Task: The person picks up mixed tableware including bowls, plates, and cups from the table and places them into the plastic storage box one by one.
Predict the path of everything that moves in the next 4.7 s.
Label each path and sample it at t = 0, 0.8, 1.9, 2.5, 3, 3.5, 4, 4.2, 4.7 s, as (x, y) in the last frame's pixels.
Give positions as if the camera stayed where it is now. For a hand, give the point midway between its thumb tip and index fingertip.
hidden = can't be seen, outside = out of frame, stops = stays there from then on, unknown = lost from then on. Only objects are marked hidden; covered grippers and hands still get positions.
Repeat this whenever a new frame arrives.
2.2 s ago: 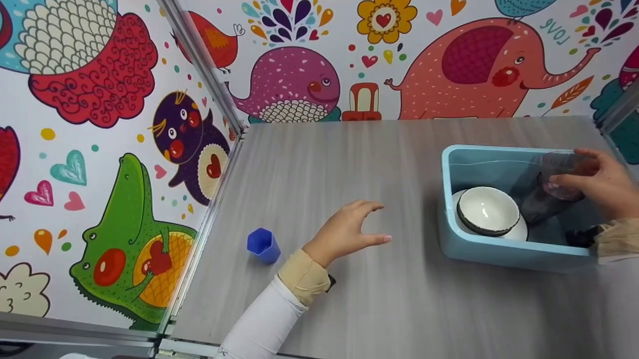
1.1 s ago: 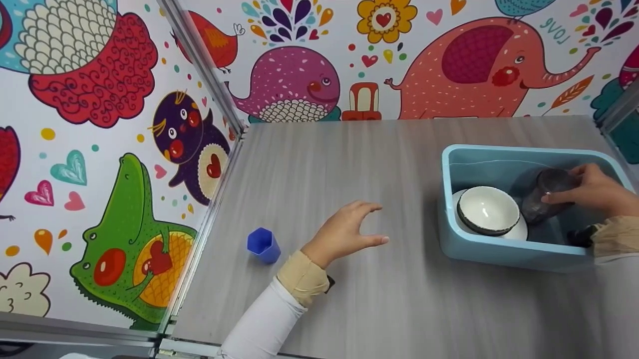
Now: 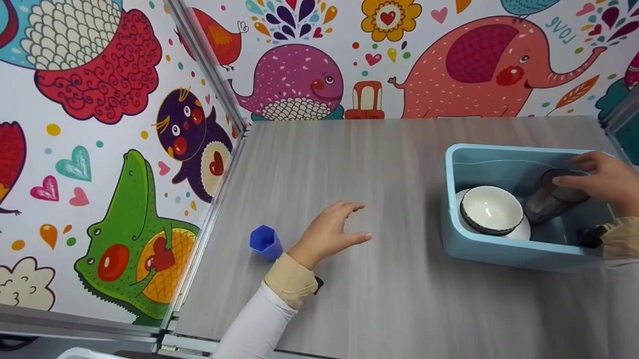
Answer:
blue hexagonal cup: (266, 242) (266, 242) (266, 242) (268, 243) (270, 243) (269, 243) (270, 245) (273, 242) (288, 232)
left hand: (367, 225) (354, 224) (318, 223) (292, 229) (281, 234) (276, 243) (273, 242) (275, 240) (292, 229)
right hand: (567, 174) (563, 175) (528, 191) (520, 198) (517, 201) (518, 203) (520, 204) (521, 204) (513, 204)

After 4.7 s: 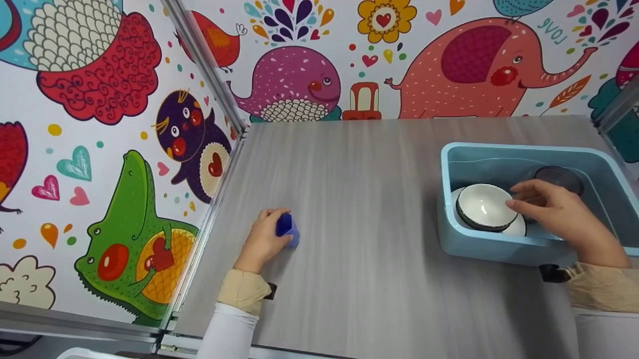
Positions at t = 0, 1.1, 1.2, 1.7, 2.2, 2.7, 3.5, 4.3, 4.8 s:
blue hexagonal cup: (287, 229) (368, 200) (377, 199) (407, 197) (424, 200) (443, 204) (447, 205) (497, 183) (532, 174)
left hand: (291, 228) (374, 199) (383, 198) (414, 198) (433, 201) (450, 206) (453, 208) (433, 211) (421, 215)
right hand: (507, 201) (478, 207) (475, 207) (467, 208) (455, 208) (443, 209) (444, 208) (502, 185) (535, 174)

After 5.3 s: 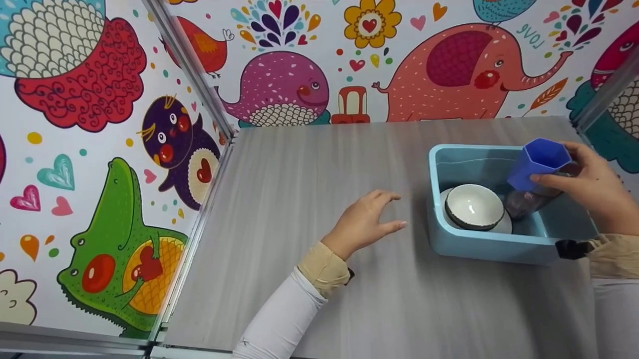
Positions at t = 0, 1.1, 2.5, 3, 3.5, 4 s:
blue hexagonal cup: (537, 166) (551, 164) (548, 170) (541, 172) (538, 181) (535, 183)
left hand: (403, 216) (384, 218) (375, 219) stops
right hand: (542, 162) (560, 158) (554, 162) (543, 165) (539, 176) (537, 177)

